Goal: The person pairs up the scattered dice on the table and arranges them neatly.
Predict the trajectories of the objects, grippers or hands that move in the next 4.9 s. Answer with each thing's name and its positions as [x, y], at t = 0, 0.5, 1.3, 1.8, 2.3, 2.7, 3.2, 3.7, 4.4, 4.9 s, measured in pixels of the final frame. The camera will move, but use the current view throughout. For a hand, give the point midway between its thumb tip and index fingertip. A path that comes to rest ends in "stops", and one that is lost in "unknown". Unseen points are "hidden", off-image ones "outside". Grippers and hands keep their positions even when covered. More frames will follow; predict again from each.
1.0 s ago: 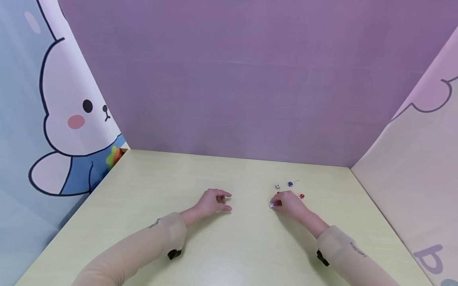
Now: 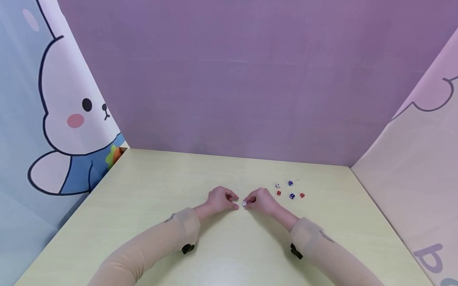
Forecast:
white die: [245, 203] [239, 203] [238, 203] [234, 201] stops
white die: [278, 186] [278, 186] [278, 186] [278, 186] [278, 186] [277, 186] [275, 187] [269, 190] [259, 199] [249, 203]
right hand: [243, 206] [238, 206] [241, 201] [264, 186] [277, 180] [279, 184] [275, 186] [268, 190] [259, 200] [248, 204]

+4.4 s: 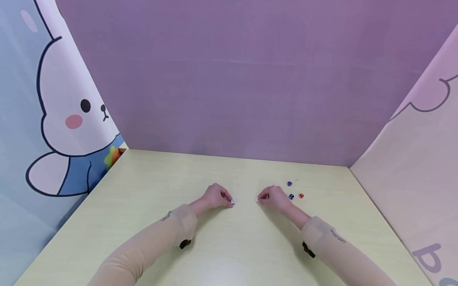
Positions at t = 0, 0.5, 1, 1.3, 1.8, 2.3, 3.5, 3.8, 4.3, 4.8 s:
white die: [258, 199] [248, 204] [239, 203] stops
red die: [278, 194] [278, 194] [278, 194] [278, 194] [278, 194] hidden [277, 194] [272, 196] [265, 204] [256, 209]
right hand: [258, 201] [247, 204] [238, 203] [236, 203] [236, 203] [254, 196] [277, 195] [273, 197] [265, 204] [256, 210]

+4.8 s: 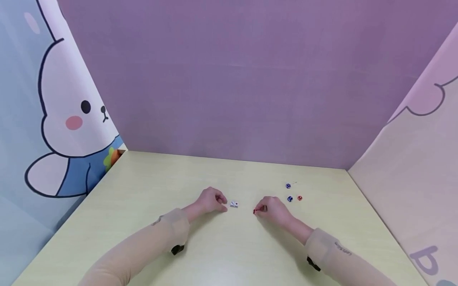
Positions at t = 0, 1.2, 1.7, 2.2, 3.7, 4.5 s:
red die: [254, 211] [230, 212] stops
right hand: [255, 212] [231, 213] [230, 212] [232, 211] [295, 187] [298, 199]

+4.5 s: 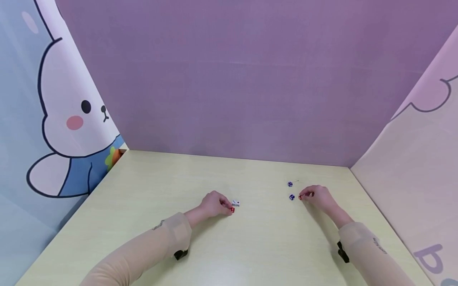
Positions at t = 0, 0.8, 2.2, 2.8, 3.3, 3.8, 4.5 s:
red die: [301, 197] [284, 208] [239, 210] stops
right hand: [301, 197] [284, 208] [238, 212] [235, 210] [253, 199] [278, 193] [293, 195]

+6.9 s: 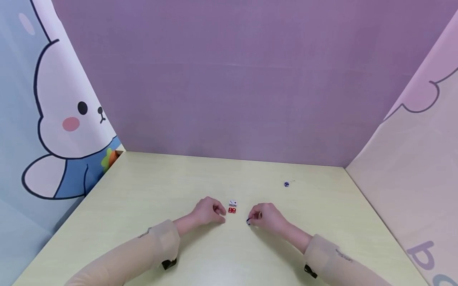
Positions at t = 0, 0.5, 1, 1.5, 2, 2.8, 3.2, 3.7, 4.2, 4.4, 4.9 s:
blue die: [249, 221] [234, 222] [229, 220] stops
right hand: [248, 222] [234, 223] [228, 220] [231, 218] [241, 214] [271, 184] [283, 176] [287, 180] [287, 184] [288, 185] [284, 190]

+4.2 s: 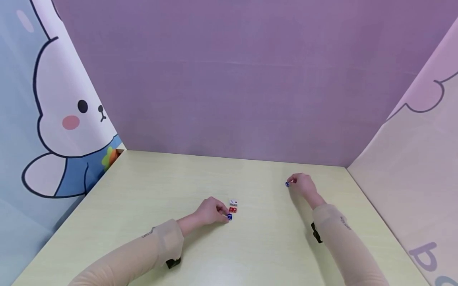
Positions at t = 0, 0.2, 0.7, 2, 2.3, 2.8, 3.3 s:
blue die: [288, 184] [288, 184] [285, 189] [269, 214] [263, 218] [253, 221] hidden
right hand: [288, 183] [288, 184] [285, 189] [269, 213] [264, 218] [253, 222] unknown

